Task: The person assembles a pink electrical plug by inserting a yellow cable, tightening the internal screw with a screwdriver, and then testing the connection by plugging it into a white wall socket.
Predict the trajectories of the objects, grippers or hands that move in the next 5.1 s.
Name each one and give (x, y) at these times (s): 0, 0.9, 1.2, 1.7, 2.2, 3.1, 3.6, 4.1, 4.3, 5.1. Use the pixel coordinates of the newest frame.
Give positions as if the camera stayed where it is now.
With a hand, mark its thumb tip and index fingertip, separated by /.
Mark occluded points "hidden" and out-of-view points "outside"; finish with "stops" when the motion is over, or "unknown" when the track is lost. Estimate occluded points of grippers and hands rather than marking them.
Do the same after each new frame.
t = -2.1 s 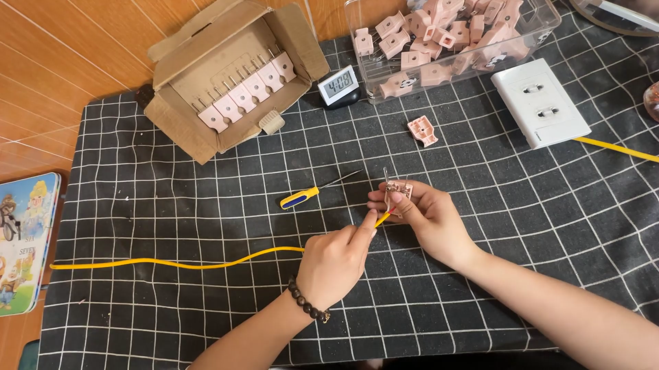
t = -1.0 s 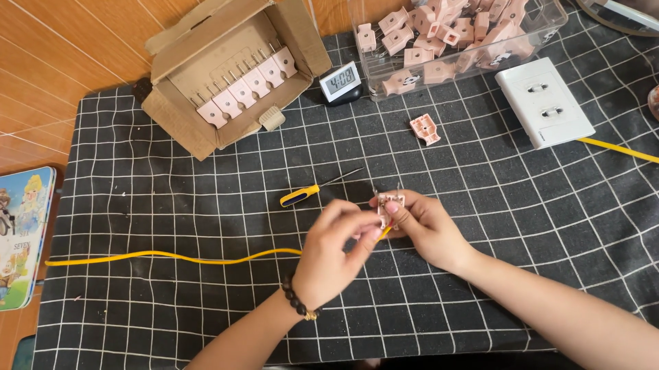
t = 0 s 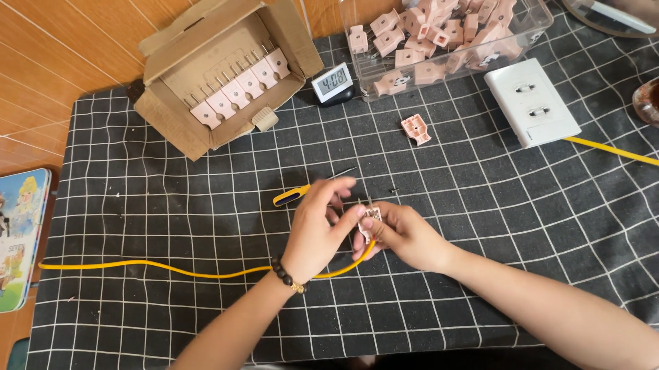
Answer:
pink plug body with metal prongs: (370, 223) (381, 210) (397, 198) (401, 212) (408, 203) (401, 209) (400, 209) (399, 207) (400, 213) (399, 215)
pink plug cover: (416, 129) (345, 187) (350, 215) (364, 200) (364, 200) (359, 201) (363, 213) (371, 202) (395, 216) (395, 216)
yellow cable: (211, 275) (215, 268) (219, 247) (219, 276) (223, 282) (230, 269) stops
left hand: (360, 207)/(352, 182) (348, 199)/(346, 181) (366, 222)/(366, 200) (384, 250)/(396, 257) (394, 239)/(402, 237) (363, 216)/(373, 182) (364, 225)/(365, 209) (378, 218)/(370, 200) (397, 236)/(398, 213) (397, 234)/(402, 213)
right hand: (363, 221)/(351, 225) (376, 206)/(360, 209) (398, 193)/(382, 190) (393, 208)/(376, 201) (405, 200)/(386, 196) (399, 205)/(382, 206) (394, 206)/(378, 205) (396, 206)/(380, 205) (393, 211)/(379, 208) (391, 216)/(374, 209)

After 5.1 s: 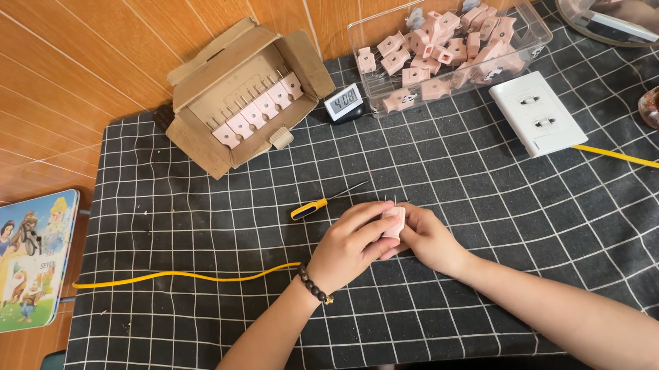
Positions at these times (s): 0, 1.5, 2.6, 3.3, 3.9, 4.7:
pink plug body with metal prongs: (397, 221) (397, 219) (383, 232) (371, 274) (384, 216) (382, 221)
pink plug cover: (392, 222) (394, 220) (382, 233) (372, 277) (383, 218) (382, 223)
yellow cable: (237, 279) (237, 276) (235, 280) (220, 283) (225, 273) (226, 277)
left hand: (395, 239)/(399, 218) (391, 242)/(397, 217) (385, 231)/(388, 208) (375, 218)/(377, 223) (361, 222)/(371, 217) (374, 229)/(378, 225)
right hand: (390, 223)/(374, 216) (379, 227)/(376, 219) (374, 248)/(372, 239) (363, 288)/(350, 269) (370, 232)/(365, 205) (368, 236)/(364, 213)

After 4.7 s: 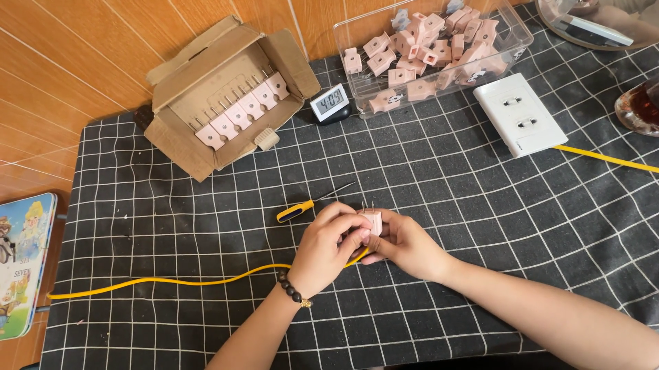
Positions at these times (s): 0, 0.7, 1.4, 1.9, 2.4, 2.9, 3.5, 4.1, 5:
left hand: (364, 231)/(368, 227) (366, 233)/(356, 191) (366, 232)/(363, 198) (364, 233)/(366, 200) (363, 231)/(367, 201) (364, 231)/(369, 204) (363, 231)/(367, 197) (359, 229)/(366, 197) (301, 215)/(310, 186)

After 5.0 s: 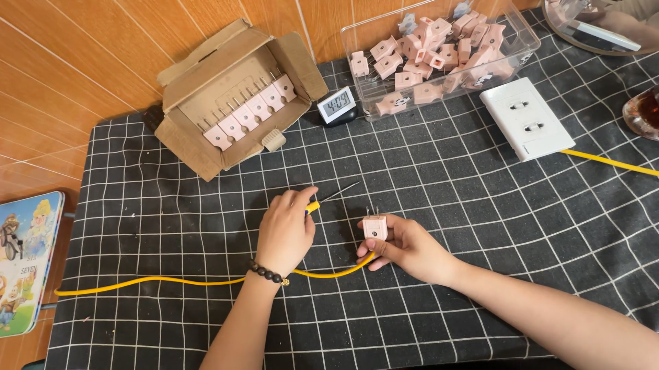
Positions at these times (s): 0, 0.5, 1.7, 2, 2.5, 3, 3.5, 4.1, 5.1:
pink plug body with metal prongs: (375, 226) (375, 227) (397, 192) (399, 192) (399, 193) (396, 193) stops
pink plug cover: (375, 229) (375, 230) (395, 194) (396, 194) (396, 195) (392, 195) stops
yellow cable: (218, 283) (218, 284) (219, 256) (220, 254) (223, 254) (222, 252) (220, 256) stops
yellow-handled screwdriver: (313, 207) (317, 196) (344, 227) (355, 232) (355, 230) (345, 226) stops
small dark screw: (375, 233) (375, 234) (395, 197) hidden hidden hidden hidden hidden hidden
left hand: (305, 218)/(314, 189) (319, 200)/(316, 186) (348, 235)/(344, 225) (368, 245)/(356, 225) (361, 244)/(357, 229) (356, 239)/(341, 210) (346, 238)/(351, 241) (342, 230)/(343, 223) (358, 238)/(352, 205)
right hand: (366, 243)/(358, 229) (367, 243)/(359, 230) (385, 204)/(379, 187) (390, 206)/(386, 188) (388, 207)/(389, 198) (387, 207)/(388, 190) (386, 210)/(385, 189) (387, 210)/(388, 193) (386, 209)/(392, 208)

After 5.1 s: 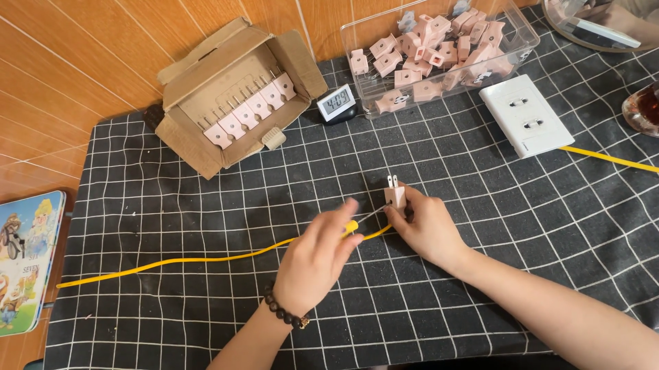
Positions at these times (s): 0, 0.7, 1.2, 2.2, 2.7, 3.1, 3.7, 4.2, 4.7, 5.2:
pink plug body with metal prongs: (396, 197) (394, 198) (395, 193) (393, 230) (370, 238) (362, 228) (350, 220) (354, 219) (358, 223) (358, 223)
pink plug cover: (391, 198) (389, 199) (392, 194) (390, 231) (368, 238) (360, 228) hidden hidden (356, 224) (356, 224)
yellow cable: (223, 259) (223, 260) (222, 259) (218, 275) (211, 283) (209, 275) stops
yellow-handled screwdriver: (350, 226) (341, 221) (307, 197) (312, 201) stops
white socket box with yellow lead: (526, 115) (526, 115) (526, 115) (526, 115) (526, 115) (523, 114) (375, 222) stops
left hand: (361, 239)/(354, 205) (334, 221)/(339, 215) (302, 202)/(305, 193) (378, 260)/(375, 220) (368, 251)/(365, 234) (365, 239)/(360, 219) (360, 229)/(356, 208) (363, 229)/(359, 209) (364, 256)/(353, 192) (365, 256)/(358, 194)
right hand: (389, 209)/(394, 208) (388, 212)/(397, 199) (384, 203)/(396, 191) (393, 231)/(377, 232) (418, 169)/(437, 144) (496, 148)/(544, 120) (393, 253)/(376, 199) (392, 262)/(380, 193) (395, 260)/(381, 187) (395, 260)/(377, 196)

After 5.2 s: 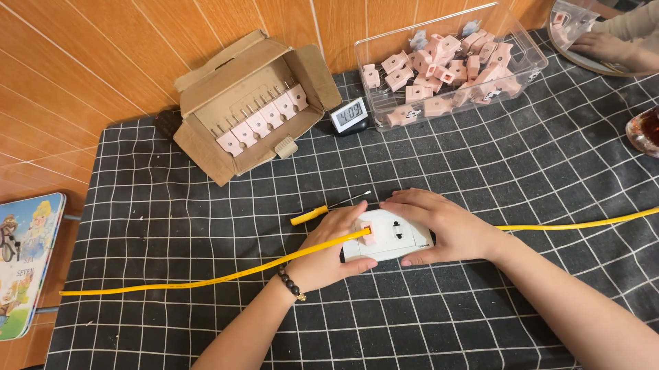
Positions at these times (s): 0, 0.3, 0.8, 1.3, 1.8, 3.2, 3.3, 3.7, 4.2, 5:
right hand: (401, 269)/(385, 205) (401, 268)/(383, 201) (400, 266)/(381, 205) (401, 265)/(381, 198) (401, 265)/(380, 206) (401, 265)/(381, 206) (401, 265)/(382, 198) (401, 265)/(381, 200) (400, 265)/(380, 201) (402, 265)/(383, 192)

